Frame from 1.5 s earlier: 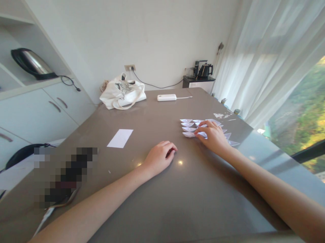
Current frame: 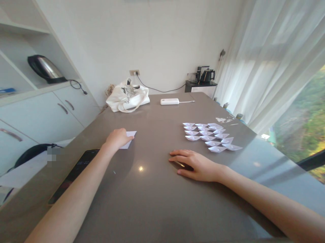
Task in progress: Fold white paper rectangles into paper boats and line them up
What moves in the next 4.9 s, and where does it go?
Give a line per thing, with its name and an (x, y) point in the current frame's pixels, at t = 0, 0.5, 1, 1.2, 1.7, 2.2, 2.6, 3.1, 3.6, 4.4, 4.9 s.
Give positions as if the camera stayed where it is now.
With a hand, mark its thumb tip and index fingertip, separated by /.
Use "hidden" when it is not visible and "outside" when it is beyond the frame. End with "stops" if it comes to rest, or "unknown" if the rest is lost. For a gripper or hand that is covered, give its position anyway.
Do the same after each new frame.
white paper rectangle: (127, 139) (127, 140) (126, 140) (126, 140) (126, 140) (126, 139) (126, 139) (154, 132) (179, 155) (183, 164) (180, 163)
left hand: (133, 137)/(126, 137) (134, 137)/(128, 138) (133, 141)/(128, 140) (133, 142)/(128, 140) (130, 143)/(129, 142) (127, 139)/(126, 142) (130, 140)/(126, 141) (155, 136)/(155, 136) (184, 157)/(180, 153) (169, 158)/(174, 160) (170, 155)/(178, 160)

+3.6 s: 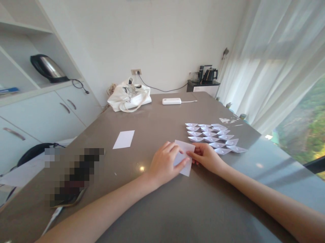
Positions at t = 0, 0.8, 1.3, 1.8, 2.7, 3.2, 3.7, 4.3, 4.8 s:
white paper rectangle: (183, 157) (186, 167) (183, 166) (186, 170) (188, 172) stops
left hand: (187, 159)/(184, 155) (172, 159)/(176, 161) (172, 157)/(181, 162) (178, 173)/(186, 170) (180, 173)/(187, 175) (183, 188)/(187, 174) (179, 183)/(188, 167) (181, 166)/(188, 169) (181, 171)/(187, 170)
right hand: (186, 154)/(188, 156) (198, 157)/(191, 160) (197, 159)/(193, 164) (199, 163)/(196, 168) (200, 165)/(195, 170) (199, 166)/(194, 170) (196, 166)/(191, 166) (198, 163)/(190, 165) (198, 162)/(189, 165)

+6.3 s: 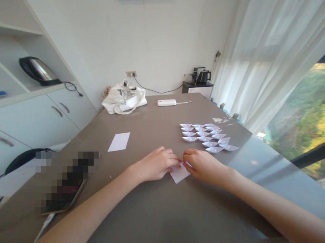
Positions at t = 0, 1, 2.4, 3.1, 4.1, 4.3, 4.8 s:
white paper rectangle: (180, 173) (179, 172) (180, 170) (179, 163) (175, 155) stops
left hand: (174, 170)/(180, 169) (178, 164)/(178, 160) (170, 169)/(169, 164) (171, 160)/(169, 158) (169, 155)/(172, 155) (169, 164)/(174, 158) (172, 162)/(173, 160)
right hand: (187, 163)/(187, 166) (184, 165)/(185, 164) (186, 152)/(188, 156) (184, 157)/(185, 158) (178, 166)/(175, 160) (179, 167)/(179, 162) (179, 169)/(180, 163)

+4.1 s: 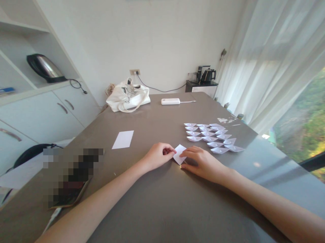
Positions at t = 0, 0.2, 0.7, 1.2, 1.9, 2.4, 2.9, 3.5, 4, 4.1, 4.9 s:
left hand: (173, 154)/(177, 154) (173, 163)/(179, 158) (176, 161)/(178, 159) (178, 169)/(177, 162) (177, 158)/(176, 159) (178, 157)/(176, 160) (178, 156)/(174, 159) (178, 155)/(176, 153) stops
right hand: (183, 165)/(180, 159) (184, 167)/(184, 161) (184, 169)/(185, 163) (188, 164)/(186, 166) (187, 157)/(184, 156) (187, 152)/(186, 157) (186, 152)/(185, 154) stops

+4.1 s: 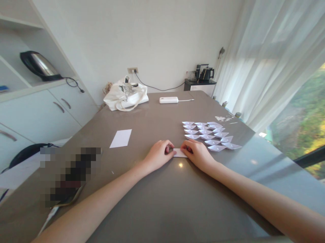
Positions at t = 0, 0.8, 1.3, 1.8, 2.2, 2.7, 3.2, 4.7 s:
left hand: (175, 152)/(173, 150) (176, 154)/(174, 152) (176, 154)/(180, 158) (178, 155)/(180, 158) (175, 153)/(176, 153) (177, 153)/(176, 152) (177, 157)/(177, 155) (177, 158)/(175, 152)
right hand: (184, 149)/(182, 151) (182, 150)/(180, 151) (183, 150)/(181, 153) (183, 149)/(182, 153) (183, 149)/(181, 153) (183, 150)/(181, 153) (183, 149)/(181, 153) (182, 159)/(182, 160)

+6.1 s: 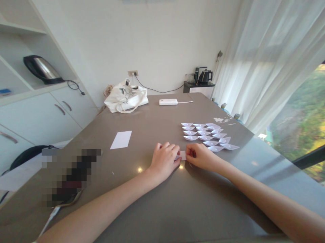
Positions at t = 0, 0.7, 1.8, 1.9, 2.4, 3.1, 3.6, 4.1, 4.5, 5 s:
white paper rectangle: (182, 155) (180, 156) (179, 155) (180, 156) (179, 156) (175, 163) (176, 162) stops
left hand: (180, 157)/(178, 156) (177, 158)/(177, 155) (177, 159)/(175, 152) (176, 159)/(176, 152) (172, 157)/(172, 158) (174, 155)/(171, 153) (173, 162)/(169, 156) (174, 154)/(176, 155) (176, 159)/(176, 156) (175, 159)/(177, 157)
right hand: (190, 157)/(190, 159) (187, 159)/(191, 159) (187, 158)/(191, 159) (186, 153)/(189, 155) (185, 152)/(179, 153) (180, 166)/(173, 163) (178, 166)/(173, 161) (178, 166)/(177, 158) stops

